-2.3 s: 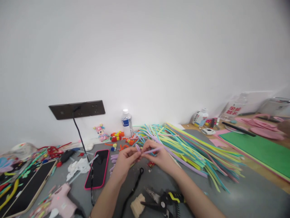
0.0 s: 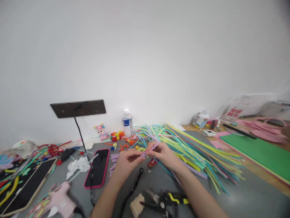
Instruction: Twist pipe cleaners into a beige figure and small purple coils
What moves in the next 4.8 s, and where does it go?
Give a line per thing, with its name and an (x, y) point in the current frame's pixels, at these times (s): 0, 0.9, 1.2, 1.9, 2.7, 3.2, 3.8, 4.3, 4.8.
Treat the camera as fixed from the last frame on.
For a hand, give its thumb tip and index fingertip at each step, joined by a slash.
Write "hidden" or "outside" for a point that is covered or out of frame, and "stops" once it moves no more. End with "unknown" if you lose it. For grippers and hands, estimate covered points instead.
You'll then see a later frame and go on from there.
purple pipe cleaner coil: (147, 152) (141, 150) (139, 149) (142, 154) (143, 155) (145, 155) (116, 182) (118, 180) (115, 178)
left hand: (146, 157)/(146, 156) (144, 151)/(145, 151) (142, 150)/(143, 148) (146, 159)/(146, 164) (145, 156)/(145, 155) (141, 156)/(144, 157) (111, 182)/(114, 182) (115, 180)/(117, 180) (112, 180)/(114, 176)
right hand: (145, 153)/(147, 154) (144, 153)/(148, 157) (143, 153)/(142, 156) (144, 160)/(148, 160) (144, 154)/(148, 155) (145, 155)/(147, 157) (146, 152)/(142, 146) (149, 150)/(143, 146) (163, 143)/(168, 149)

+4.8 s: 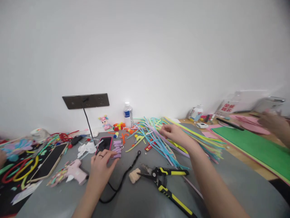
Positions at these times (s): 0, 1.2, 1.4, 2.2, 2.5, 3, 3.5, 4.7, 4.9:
purple pipe cleaner coil: (117, 156) (117, 156) (117, 156) (122, 152) (132, 131) (132, 131) (132, 132) stops
purple pipe cleaner: (166, 142) (147, 126) (146, 126) (147, 127) (153, 125) (151, 124) (151, 124) (158, 125) (165, 127)
left hand: (115, 158)/(116, 155) (129, 138)/(127, 137) (129, 135)/(128, 134) (117, 155)/(120, 154) (134, 133)/(133, 133) (133, 134)/(131, 134) (132, 135)/(131, 136) (131, 137)/(131, 137) (132, 138)/(134, 140)
right hand: (158, 130)/(162, 135) (133, 133)/(133, 134) (133, 131)/(134, 133) (137, 130)/(139, 133) (139, 128)/(138, 130) (137, 129)/(140, 132) (136, 130)/(139, 133) (134, 132)/(137, 134) (135, 133)/(138, 136)

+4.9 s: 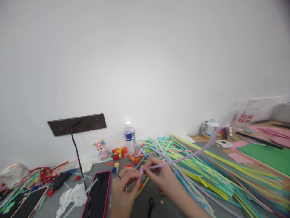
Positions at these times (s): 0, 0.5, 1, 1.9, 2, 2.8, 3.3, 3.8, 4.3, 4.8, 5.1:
purple pipe cleaner coil: (141, 173) (132, 209) (128, 213) stops
purple pipe cleaner: (185, 158) (207, 179) (194, 170) (165, 196) (177, 186) (172, 154) (169, 155) (149, 156) (153, 152) (167, 195) (174, 172)
left hand: (139, 178)/(142, 182) (127, 207)/(129, 206) (141, 178)/(139, 184) (133, 169)/(133, 173) (135, 170)/(134, 176) (139, 178)/(140, 176) (137, 176)/(139, 176) (142, 181)/(134, 181) (146, 185)/(141, 188) (134, 171)/(133, 172) (137, 173)/(135, 169)
right hand: (142, 168)/(146, 173) (147, 165)/(146, 170) (141, 177)/(142, 182) (137, 180)/(137, 176) (139, 175)/(139, 174) (142, 170)/(144, 174) (143, 169)/(142, 169) (140, 182)/(141, 180) (141, 177)/(142, 177) (137, 186)/(137, 180) (141, 172)/(140, 172)

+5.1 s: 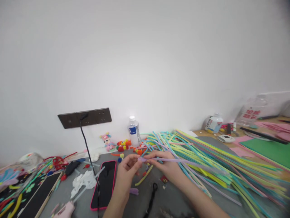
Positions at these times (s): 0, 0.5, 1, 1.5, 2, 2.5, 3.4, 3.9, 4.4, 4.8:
purple pipe cleaner: (177, 160) (173, 157) (157, 147) (151, 154) (155, 152) (162, 170) (156, 157) (150, 158) (158, 163) (156, 164)
left hand: (142, 161)/(140, 158) (143, 162)/(142, 163) (145, 162)/(144, 168) (150, 172)/(147, 176) (148, 167)/(147, 173) (141, 160)/(138, 160) (148, 168)/(144, 172) (150, 175)/(147, 175) (148, 169)/(144, 172) (147, 166)/(140, 172)
right hand: (146, 160)/(144, 160) (145, 162)/(145, 161) (146, 159)/(146, 162) (145, 169)/(147, 173) (144, 161)/(145, 164) (143, 166)/(143, 167) (147, 168)/(146, 168) (145, 171)/(143, 171) (144, 165)/(148, 168) (144, 165)/(145, 169)

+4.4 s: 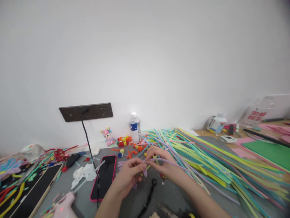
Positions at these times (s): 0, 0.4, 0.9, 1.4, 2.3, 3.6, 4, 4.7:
purple pipe cleaner: (159, 160) (157, 161) (156, 162) (156, 160) (151, 159) (151, 159) (151, 159) (148, 161)
left hand: (149, 164)/(144, 167) (148, 162)/(140, 167) (144, 158)/(140, 159) (145, 157)/(142, 157) (150, 168)/(150, 171) (151, 165)/(147, 173) (147, 158)/(145, 165) (143, 154)/(140, 161)
right hand: (145, 161)/(148, 164) (145, 160)/(145, 165) (147, 158)/(147, 163) (146, 160)/(146, 162) (148, 163)/(147, 166) (148, 161)/(149, 163) (148, 158)/(150, 161) (146, 167)/(142, 158)

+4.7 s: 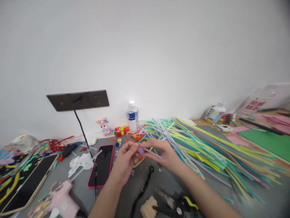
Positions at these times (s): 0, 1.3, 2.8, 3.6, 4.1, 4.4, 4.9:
purple pipe cleaner: (145, 150) (146, 145) (144, 146) (148, 142) (146, 144) (143, 145) (142, 148)
left hand: (140, 144)/(137, 150) (143, 148)/(140, 148) (145, 150)/(139, 152) (150, 150)/(146, 149) (145, 146)/(142, 147) (141, 144)/(139, 143) (142, 146)/(141, 145)
right hand: (143, 156)/(139, 148) (145, 148)/(146, 149) (146, 146)/(146, 148) (146, 143)/(146, 143) (147, 142)/(149, 142) (145, 145)/(147, 142) (144, 149)/(143, 139)

